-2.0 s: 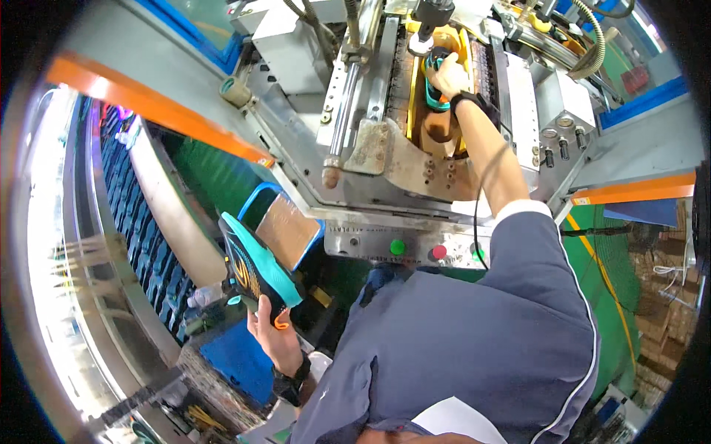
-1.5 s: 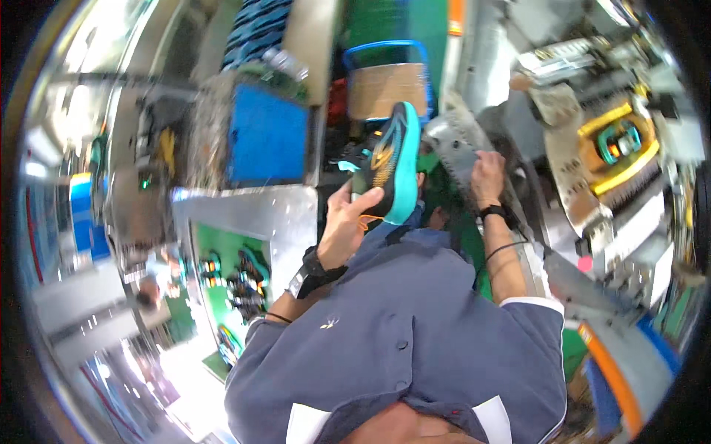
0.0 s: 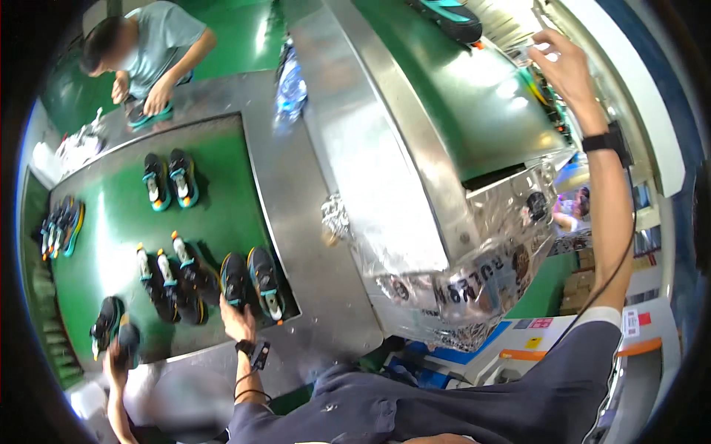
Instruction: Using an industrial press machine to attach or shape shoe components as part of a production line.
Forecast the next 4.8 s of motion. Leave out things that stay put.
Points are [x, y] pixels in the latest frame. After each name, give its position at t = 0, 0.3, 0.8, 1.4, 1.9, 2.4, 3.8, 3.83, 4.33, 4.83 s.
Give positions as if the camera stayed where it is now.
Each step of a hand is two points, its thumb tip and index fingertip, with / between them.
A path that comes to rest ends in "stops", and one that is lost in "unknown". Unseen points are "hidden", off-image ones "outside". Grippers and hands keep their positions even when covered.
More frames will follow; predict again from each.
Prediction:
black sneaker with teal and yellow sole: [447, 17] [447, 7] [476, 38] [654, 226] [547, 403] outside [498, 442] [498, 442] [498, 442] hidden
black sneaker with teal and yellow sole: hidden hidden hidden hidden [494, 442] [494, 442] [504, 403] [502, 408] [432, 395] [273, 259]
left hand: [246, 308]/[221, 294] [261, 303]/[235, 291] [257, 302]/[233, 290] [372, 341]/[366, 313] [542, 398]/[553, 378] outside [490, 403]/[490, 396] [489, 405]/[488, 398] [414, 390]/[407, 385] [265, 257]/[262, 258]
right hand: [531, 48]/[534, 35] [478, 19]/outside [503, 62]/[492, 24] [631, 208]/[663, 172] [559, 405]/[568, 404] outside [490, 426]/[496, 425] [484, 424]/[488, 422] [462, 402]/[465, 398] [590, 240]/[594, 233]

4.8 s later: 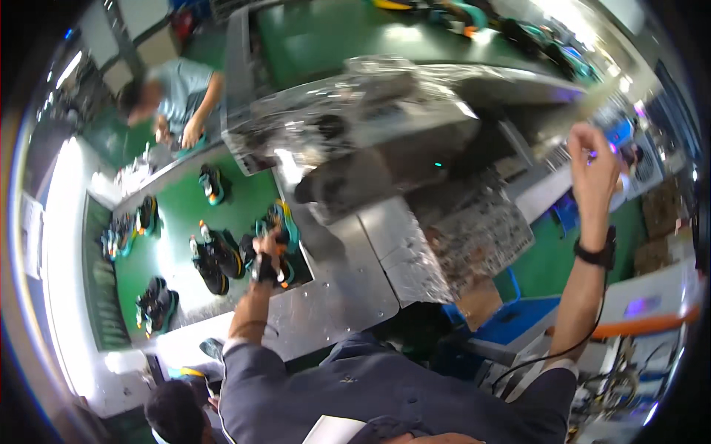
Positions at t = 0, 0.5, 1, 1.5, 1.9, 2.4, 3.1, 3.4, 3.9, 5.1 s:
black sneaker with teal and yellow sole: [280, 228] [235, 177] [202, 175] stops
black sneaker with teal and yellow sole: hidden hidden hidden hidden hidden hidden outside [576, 426] [547, 402] [268, 246]
black sneaker with teal and yellow sole: hidden outside [465, 25] [575, 140] [557, 375] outside outside [528, 443] [539, 443] [539, 443]
left hand: [277, 230]/[277, 233] [245, 191]/[236, 185] [347, 285]/[350, 276] [453, 261]/[462, 203] [542, 358]/[548, 363] outside [537, 441]/[533, 441] [549, 405]/[551, 396] [504, 380]/[503, 371] [255, 230]/[257, 224]
right hand: [574, 139]/[578, 131] outside [448, 23]/[439, 4] [692, 170]/[626, 55] [582, 408]/[586, 393] outside outside [537, 443]/outside [519, 423]/[523, 422] [550, 294]/[550, 295]

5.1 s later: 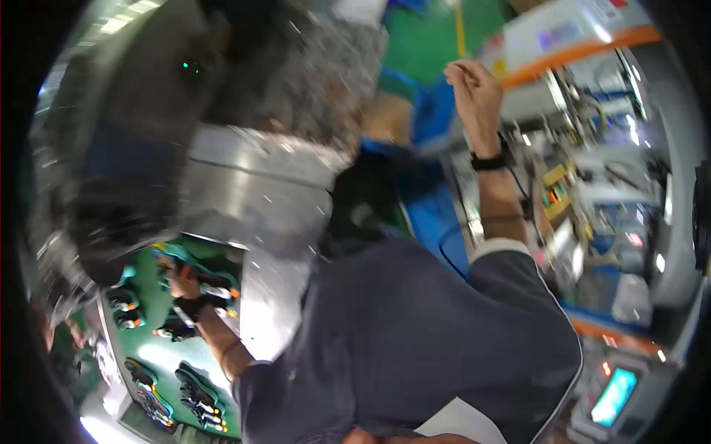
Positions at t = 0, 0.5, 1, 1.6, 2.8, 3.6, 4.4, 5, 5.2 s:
black sneaker with teal and yellow sole: [191, 266] [271, 244] [321, 229] [228, 248] [122, 259] stops
black sneaker with teal sole: hidden hidden hidden hidden hidden hidden [548, 202] [571, 178] [562, 163]
black sneaker with teal and yellow sole: hidden hidden hidden hidden hidden [558, 167] [551, 297] [549, 211] [547, 206]
left hand: [180, 260]/[177, 255] [255, 252]/[261, 248] [316, 254]/[308, 241] [231, 251]/[233, 247] [245, 206]/[258, 201] [546, 165]/[544, 155] [547, 213]/[552, 197] [539, 177]/[532, 163] [502, 160]/[492, 146]
right hand: [458, 73]/[459, 73] [472, 226]/[472, 232] [488, 207]/[486, 200] outside unknown

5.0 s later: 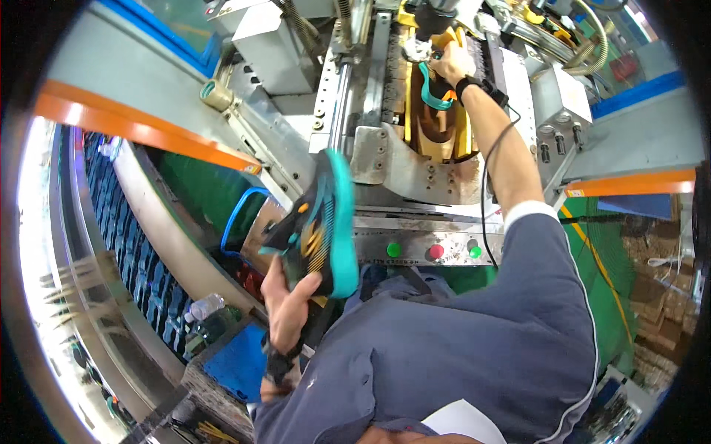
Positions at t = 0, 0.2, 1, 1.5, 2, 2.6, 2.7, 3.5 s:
black sneaker with teal sole: [320, 228] [272, 308] [338, 398] [346, 436] [340, 428] stops
black sneaker with teal and yellow sole: [438, 80] [426, 87] [431, 105] hidden hidden hidden hidden hidden
black sneaker with teal and yellow sole: hidden hidden hidden hidden outside outside outside [525, 195]
left hand: [315, 275]/[301, 243] [286, 331]/[273, 316] [345, 384]/[342, 382] [357, 418]/[357, 427] outside outside unknown
right hand: [433, 60]/[445, 53] [423, 67]/[435, 58] [367, 215]/[361, 211] [244, 318]/[238, 315] [211, 379]/[207, 381] [213, 406]/[194, 403] [212, 414]/[186, 411] [530, 238]/[564, 195]

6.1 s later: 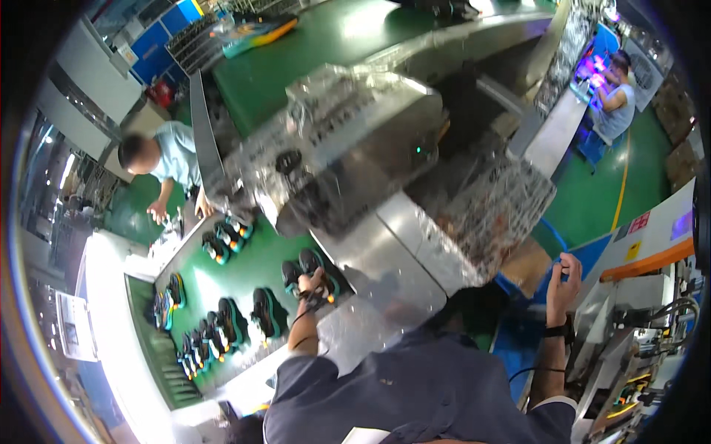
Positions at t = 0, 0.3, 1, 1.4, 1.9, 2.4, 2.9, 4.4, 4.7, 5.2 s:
black sneaker with teal and yellow sole: hidden hidden hidden hidden hidden hidden [620, 390] [526, 353] [401, 322] [263, 234]
black sneaker with teal and yellow sole: [259, 33] [259, 33] [250, 26] [243, 29] [632, 230] [607, 423] outside [621, 397] [621, 397] hidden
left hand: [313, 265]/[303, 266] [163, 144]/[154, 134] [267, 44]/[245, 48] [243, 47]/[220, 39] [577, 196]/[639, 189] [628, 399]/[644, 385] [607, 395]/[617, 379] [508, 356]/[502, 348] [394, 324]/[390, 317] [267, 241]/[265, 243]
right hand: [560, 262]/[562, 255] [520, 208]/[522, 199] [518, 214]/[516, 211] [513, 205]/[513, 202] [593, 269]/[652, 235] [595, 431]/[601, 431] outside [553, 356]/[555, 351] [571, 326]/[576, 320] [516, 221]/[520, 206]

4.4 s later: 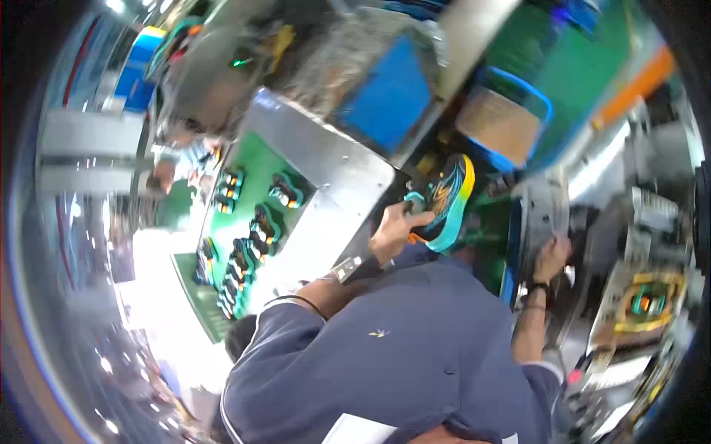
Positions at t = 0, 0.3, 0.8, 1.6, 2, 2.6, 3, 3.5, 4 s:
black sneaker with teal and yellow sole: [441, 203] [327, 195] [253, 172] hidden hidden hidden hidden hidden hidden
black sneaker with teal and yellow sole: hidden hidden hidden hidden hidden hidden [621, 407] [651, 307] [640, 314]
black sneaker with teal and yellow sole: outside outside outside outside [184, 35] outside [594, 268] [562, 419] [625, 369]
left hand: [431, 212]/[431, 206] [332, 202]/[333, 198] [259, 177]/[261, 180] [157, 86]/[153, 76] [190, 56]/[187, 47] outside [683, 279]/[676, 250] [640, 312]/[643, 292] [640, 305]/[636, 305]
right hand: [552, 233]/[553, 227] [549, 184]/[554, 175] [368, 70]/[371, 57] [360, 85]/[358, 71] [348, 87]/[345, 72] [338, 73]/outside [563, 324]/[603, 342] [548, 427]/[552, 436] [633, 379]/[626, 392]

